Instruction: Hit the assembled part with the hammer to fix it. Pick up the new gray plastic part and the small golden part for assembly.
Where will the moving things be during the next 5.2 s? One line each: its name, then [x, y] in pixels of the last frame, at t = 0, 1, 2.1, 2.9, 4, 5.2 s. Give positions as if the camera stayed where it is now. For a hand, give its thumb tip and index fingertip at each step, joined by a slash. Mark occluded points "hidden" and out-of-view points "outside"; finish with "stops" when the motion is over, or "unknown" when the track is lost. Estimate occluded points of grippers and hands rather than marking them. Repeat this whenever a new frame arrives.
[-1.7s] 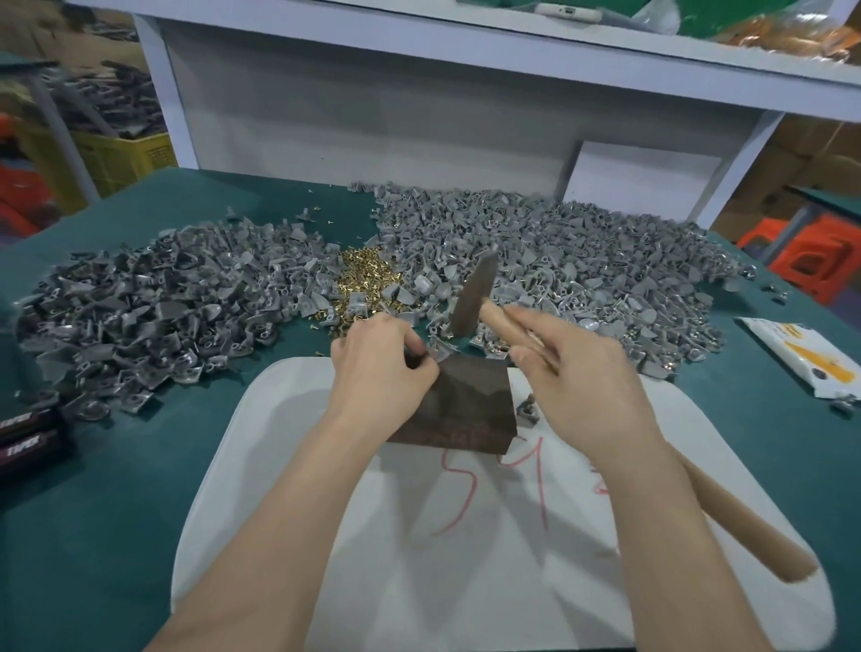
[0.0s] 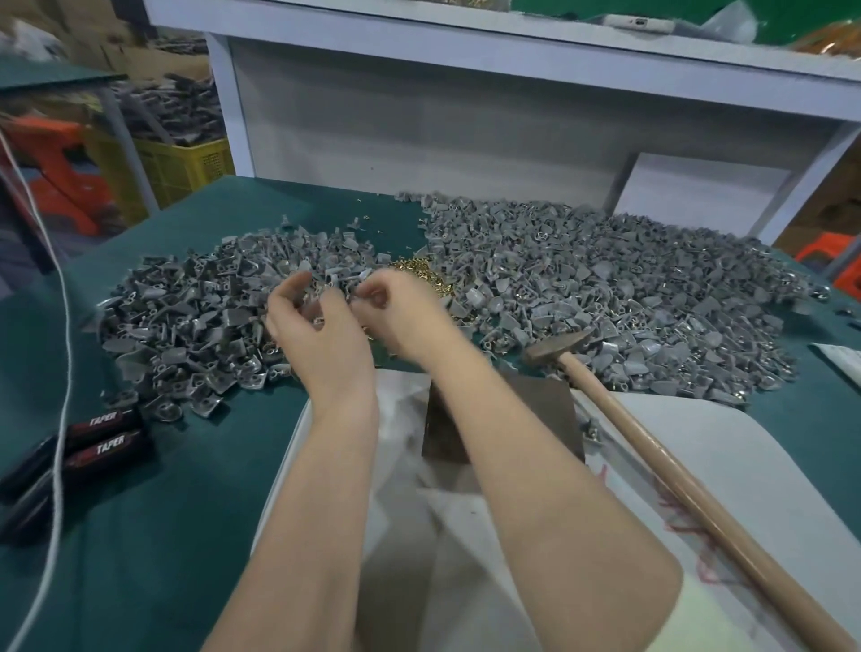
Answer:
small gray plastic part: [323, 289] [363, 283] [512, 346] [507, 378] [489, 378] [489, 378]
small golden rivet: hidden hidden [516, 332] [518, 362] [491, 371] [491, 372]
left hand: [325, 288]/[313, 267] [352, 278]/[353, 282] [509, 333]/[512, 341] [509, 373]/[504, 368] [492, 376]/[490, 380] [488, 378]/[487, 378]
right hand: [358, 299]/[357, 292] [385, 340]/[383, 340] [514, 338]/[514, 326] [518, 354]/[519, 358] [497, 367]/[494, 374] [498, 363]/[494, 364]

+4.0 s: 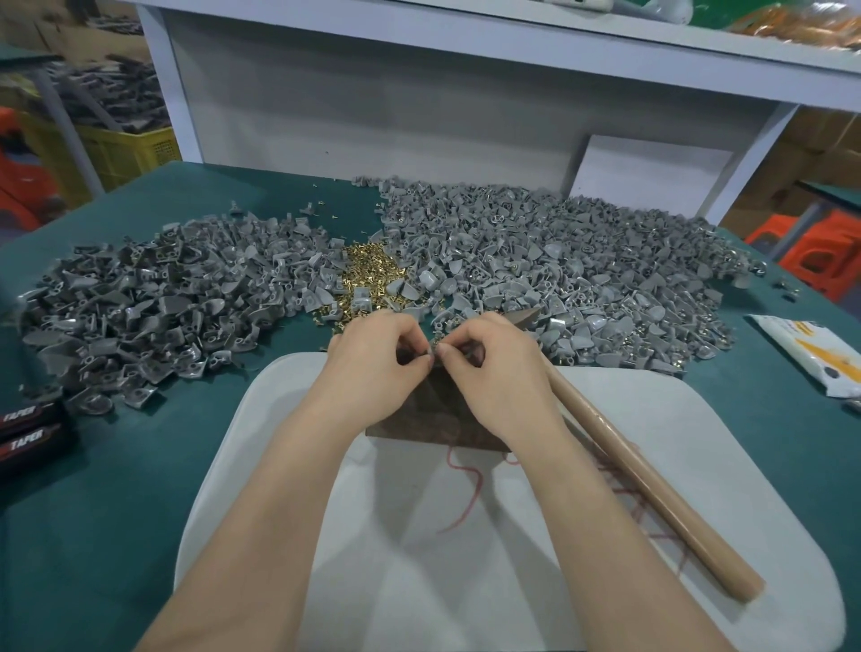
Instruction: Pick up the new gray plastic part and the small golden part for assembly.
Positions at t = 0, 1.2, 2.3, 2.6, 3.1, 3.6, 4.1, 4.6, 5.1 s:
small gray plastic part: [433, 355] [433, 356] [436, 356] [439, 357] [436, 358] [435, 354] [435, 353] [443, 352] [363, 273]
left hand: [436, 353]/[432, 357] [433, 355]/[431, 355] [437, 352]/[432, 356] [437, 352]/[432, 356] [437, 353]/[430, 356] [435, 353]/[430, 356] [437, 352]/[429, 356] [438, 351]/[432, 356] [362, 269]/[358, 280]
right hand: [441, 344]/[439, 352] [442, 340]/[438, 342] [447, 343]/[444, 350] [449, 341]/[444, 347] [447, 341]/[446, 346] [445, 342]/[444, 347] [444, 341]/[442, 346] [455, 339]/[439, 336] [451, 316]/[441, 318]

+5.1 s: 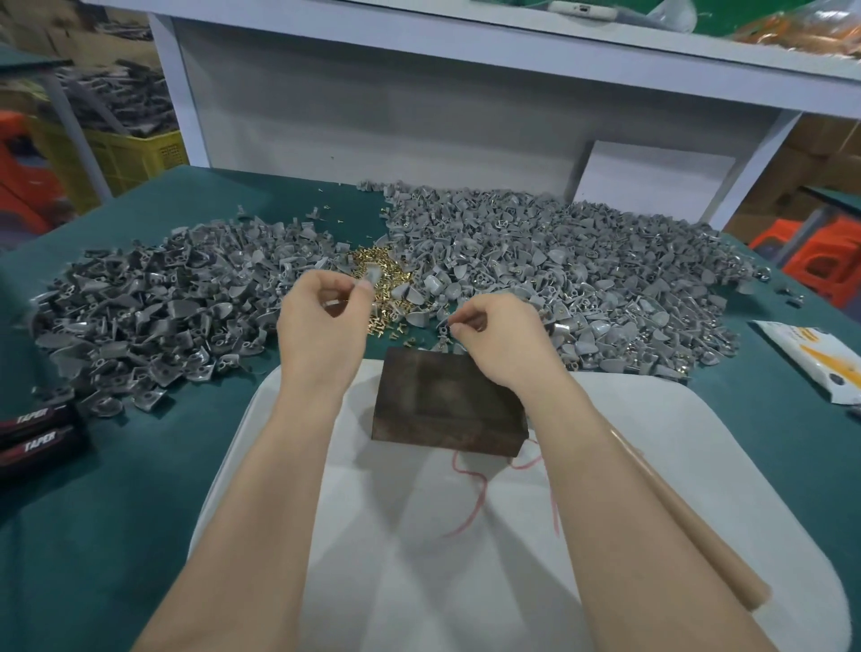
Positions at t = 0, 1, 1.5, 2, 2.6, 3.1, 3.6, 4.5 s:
small gray plastic part: [369, 278] [410, 299] [454, 359] stops
left hand: [368, 274]/[364, 285] [406, 299]/[402, 302] [451, 353]/[451, 353] [450, 355]/[449, 355] stops
right hand: [455, 321]/[445, 323] [451, 297]/[432, 292] [459, 344]/[450, 341] [453, 349]/[452, 352] [453, 345]/[453, 353] [452, 350]/[449, 352] [457, 349]/[453, 355] [459, 350]/[459, 358]

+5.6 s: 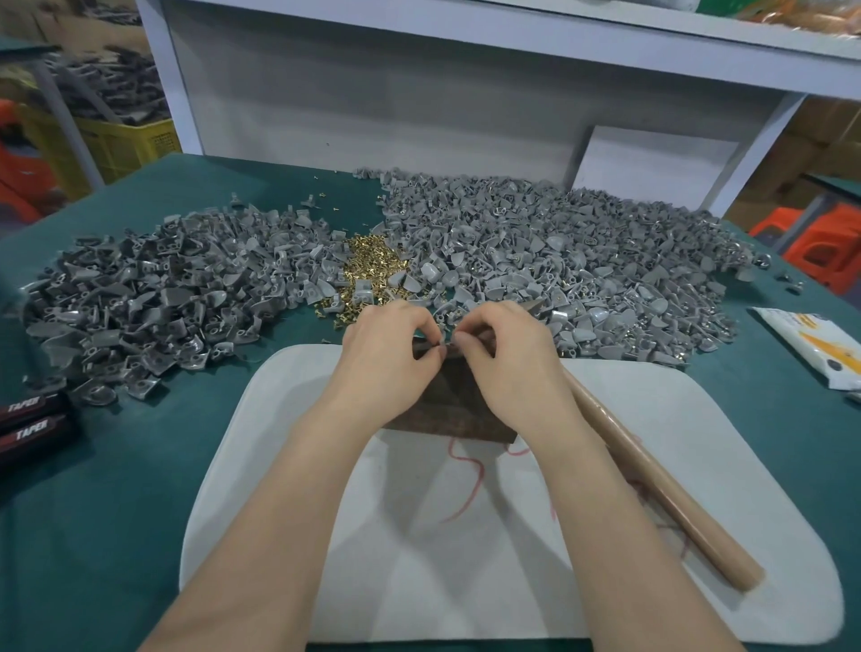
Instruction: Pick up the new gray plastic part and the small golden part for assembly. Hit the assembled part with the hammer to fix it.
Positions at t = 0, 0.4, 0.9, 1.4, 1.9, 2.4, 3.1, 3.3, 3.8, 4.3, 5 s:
wooden-handled hammer: [615, 434] [615, 434] [615, 434] [615, 434] [615, 434] [615, 434] [615, 434] [615, 434] [615, 434] [615, 434] [615, 384]
small golden rivet: [453, 335] [454, 331] [460, 318] [460, 320] [454, 340] [450, 341] [451, 340] [449, 341] [448, 343] [449, 340] hidden
left hand: [446, 342]/[441, 343] [442, 343]/[444, 343] [451, 326]/[455, 325] [455, 328]/[457, 322] [444, 341]/[444, 339] [445, 342]/[443, 342] [444, 342]/[441, 343] [441, 343]/[440, 343] [444, 341]/[440, 340] [442, 340]/[440, 343] [432, 337]/[426, 340]
right hand: [457, 332]/[453, 334] [460, 333]/[445, 327] [458, 325]/[459, 299] [463, 318]/[456, 322] [458, 334]/[455, 337] [455, 330]/[455, 335] [460, 331]/[456, 339] [461, 330]/[454, 336] [462, 330]/[453, 333] [457, 331]/[453, 338] [548, 329]/[554, 313]

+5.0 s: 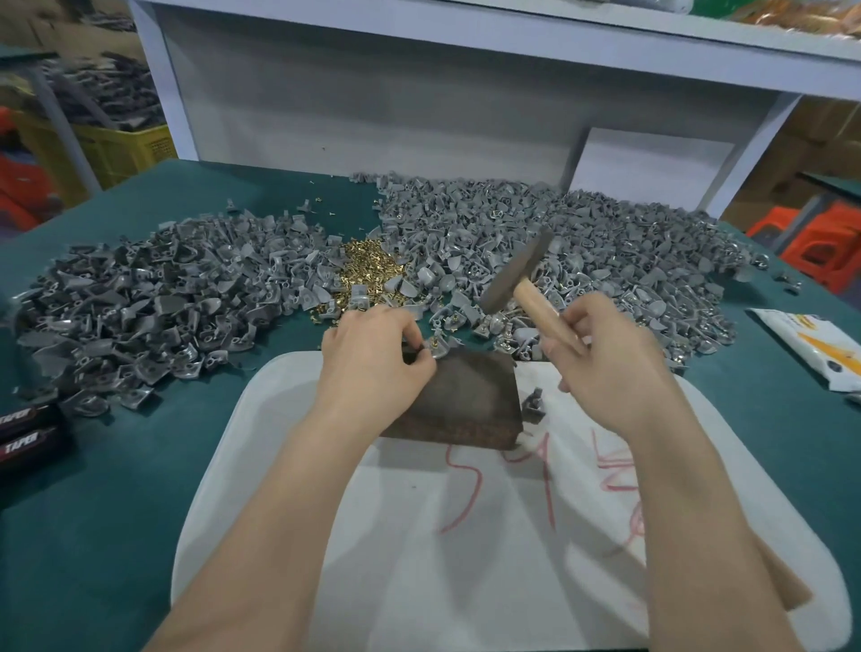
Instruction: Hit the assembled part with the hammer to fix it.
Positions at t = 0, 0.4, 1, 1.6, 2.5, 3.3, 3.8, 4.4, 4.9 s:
wooden-handled hammer: [612, 390] [590, 395] [587, 357] [571, 387] [561, 403] [573, 406] [569, 397] [561, 408] [560, 399]
small gray plastic part: [435, 350] [435, 352] [435, 350] [421, 333] [413, 341] [416, 340] [460, 342] [459, 361] [461, 365]
left hand: [428, 343]/[422, 346] [427, 349]/[422, 352] [424, 346]/[423, 354] [421, 331]/[413, 330] [406, 338]/[408, 334] [406, 337]/[409, 334] [453, 348]/[458, 341] [454, 366]/[465, 361] [438, 347]/[469, 353]
right hand: [545, 334]/[551, 317] [506, 344]/[487, 297] [535, 312]/[528, 237] [513, 344]/[491, 281] [486, 358]/[442, 299] [506, 350]/[467, 292] [469, 342]/[463, 337] [468, 362]/[461, 362] [488, 359]/[464, 366]

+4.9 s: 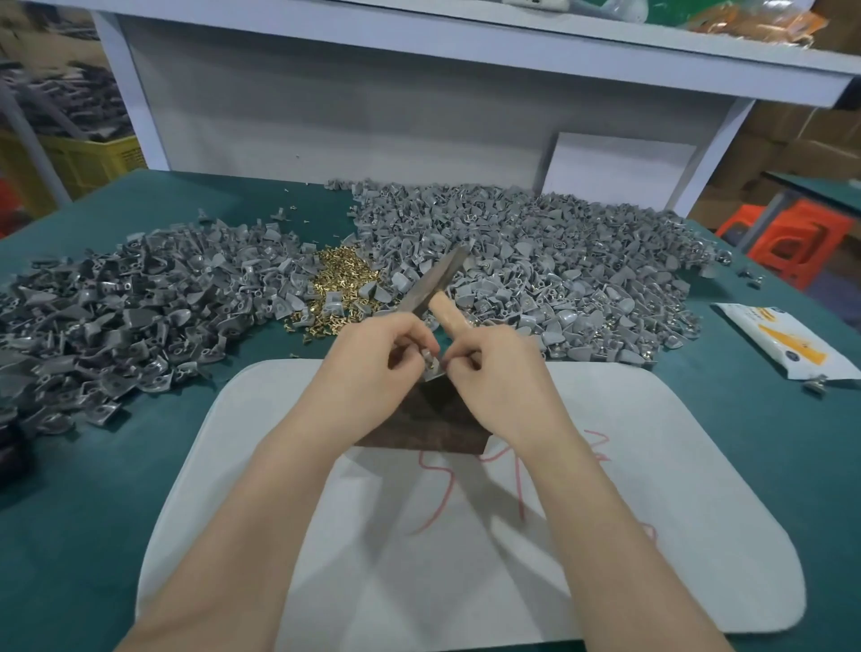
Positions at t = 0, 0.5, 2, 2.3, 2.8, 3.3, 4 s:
small gray plastic part: [432, 367] [427, 360] [410, 339] [400, 344] [387, 346] [386, 354] [392, 360]
left hand: [408, 351]/[437, 356] [418, 363]/[430, 352] [400, 339]/[411, 333] [398, 339]/[402, 337] [383, 340]/[390, 337] [379, 347]/[386, 345] [382, 347]/[389, 344]
right hand: [458, 360]/[435, 368] [438, 367]/[431, 368] [466, 348]/[469, 315] [472, 330]/[478, 313] [474, 319]/[465, 352] [457, 338]/[460, 373] [455, 331]/[456, 363]

